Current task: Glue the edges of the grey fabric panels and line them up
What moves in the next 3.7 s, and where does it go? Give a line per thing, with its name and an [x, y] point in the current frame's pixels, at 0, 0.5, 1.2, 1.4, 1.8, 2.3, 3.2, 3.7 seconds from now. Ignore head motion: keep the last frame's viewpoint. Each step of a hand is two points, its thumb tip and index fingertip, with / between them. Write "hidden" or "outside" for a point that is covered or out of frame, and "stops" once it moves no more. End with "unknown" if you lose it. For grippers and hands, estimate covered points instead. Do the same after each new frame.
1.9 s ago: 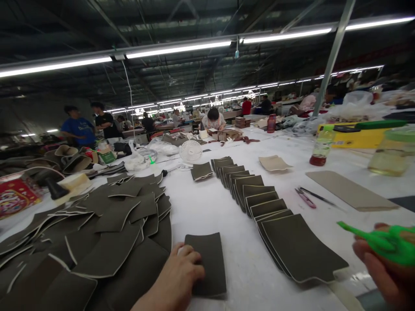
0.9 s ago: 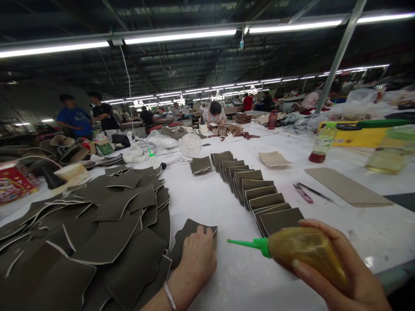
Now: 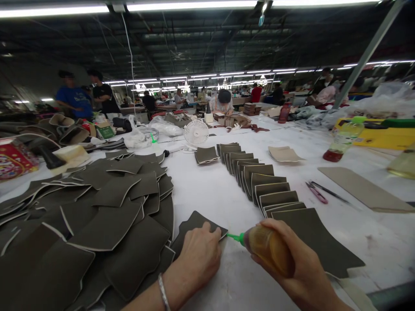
glue bottle with green nozzle: [268, 248] [272, 242] [272, 242] [271, 247] [271, 250] [268, 270] [275, 250] [274, 261]
left hand: [214, 242]/[219, 241] [217, 242]/[219, 243] [216, 244]/[222, 233] stops
right hand: [258, 251]/[263, 227] [262, 245]/[268, 224] [264, 246]/[269, 224] [264, 249]/[268, 228] [264, 255]/[268, 232] [264, 268]/[266, 240] [266, 256]/[272, 231] [266, 261]/[271, 234]

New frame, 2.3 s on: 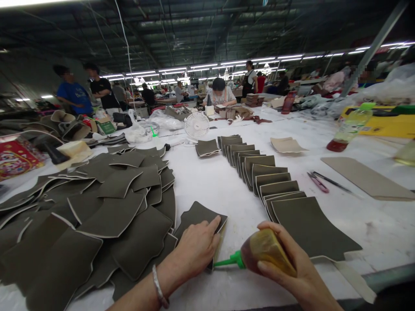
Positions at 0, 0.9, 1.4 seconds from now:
glue bottle with green nozzle: [266, 253] [274, 235] [272, 245]
right hand: [262, 251]/[265, 226] [265, 240]/[271, 218] [264, 245]/[270, 221]

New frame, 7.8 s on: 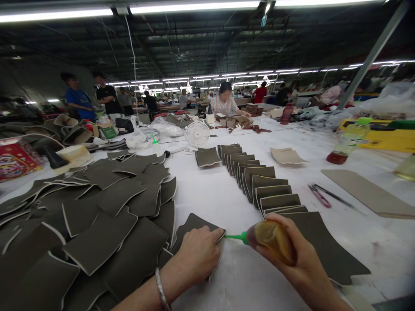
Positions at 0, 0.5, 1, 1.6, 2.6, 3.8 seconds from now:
glue bottle with green nozzle: [270, 240] [271, 237] [267, 254] [269, 271] [270, 248] [270, 254]
right hand: [261, 242]/[267, 221] [263, 241]/[269, 219] [261, 254]/[263, 227] [263, 273]/[263, 241] [263, 253]/[267, 229] [263, 265]/[265, 236]

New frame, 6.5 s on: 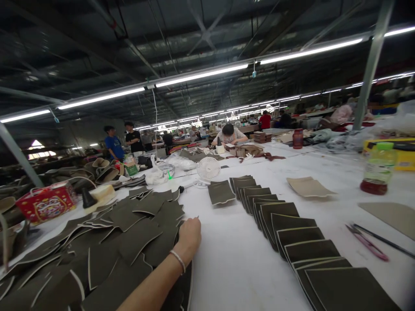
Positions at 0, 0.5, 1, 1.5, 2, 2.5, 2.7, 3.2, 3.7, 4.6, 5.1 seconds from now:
grey fabric panel: [181, 230] [239, 282] [236, 280] [237, 301] [235, 297] [236, 297] [236, 298] [237, 299] [236, 302] [238, 303] [239, 300]
left hand: [205, 228]/[202, 227] outside/[246, 303] [242, 301]/[251, 295] outside/[255, 279] outside/[266, 291] outside/[265, 292] outside/[266, 290] outside/[266, 290] outside/[264, 287] outside/[261, 287] outside/[263, 290]

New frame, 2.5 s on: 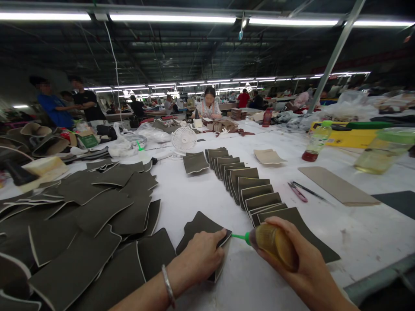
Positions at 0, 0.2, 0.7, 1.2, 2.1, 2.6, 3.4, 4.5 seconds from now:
glue bottle with green nozzle: [274, 244] [274, 241] [275, 245] [273, 256] [274, 270] [278, 251] [278, 248] [277, 257]
right hand: [263, 245]/[267, 225] [265, 244]/[269, 224] [265, 246]/[269, 226] [266, 259]/[267, 233] [268, 277]/[267, 243] [268, 260]/[270, 234] [267, 251]/[271, 228] [267, 257]/[271, 233]

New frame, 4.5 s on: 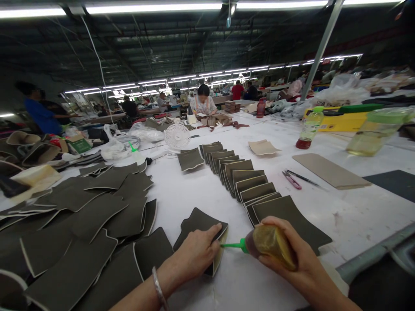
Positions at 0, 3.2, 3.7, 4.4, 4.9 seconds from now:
glue bottle with green nozzle: [270, 246] hidden hidden [273, 252] [234, 244]
grey fabric panel: [200, 237] [187, 174] stops
grey fabric panel: hidden [188, 264] [191, 267] [178, 262] [174, 265]
left hand: [216, 241]/[222, 226] [210, 276]/[212, 266] [193, 309]/[201, 270] [189, 257]/[199, 245] [189, 264]/[200, 254]

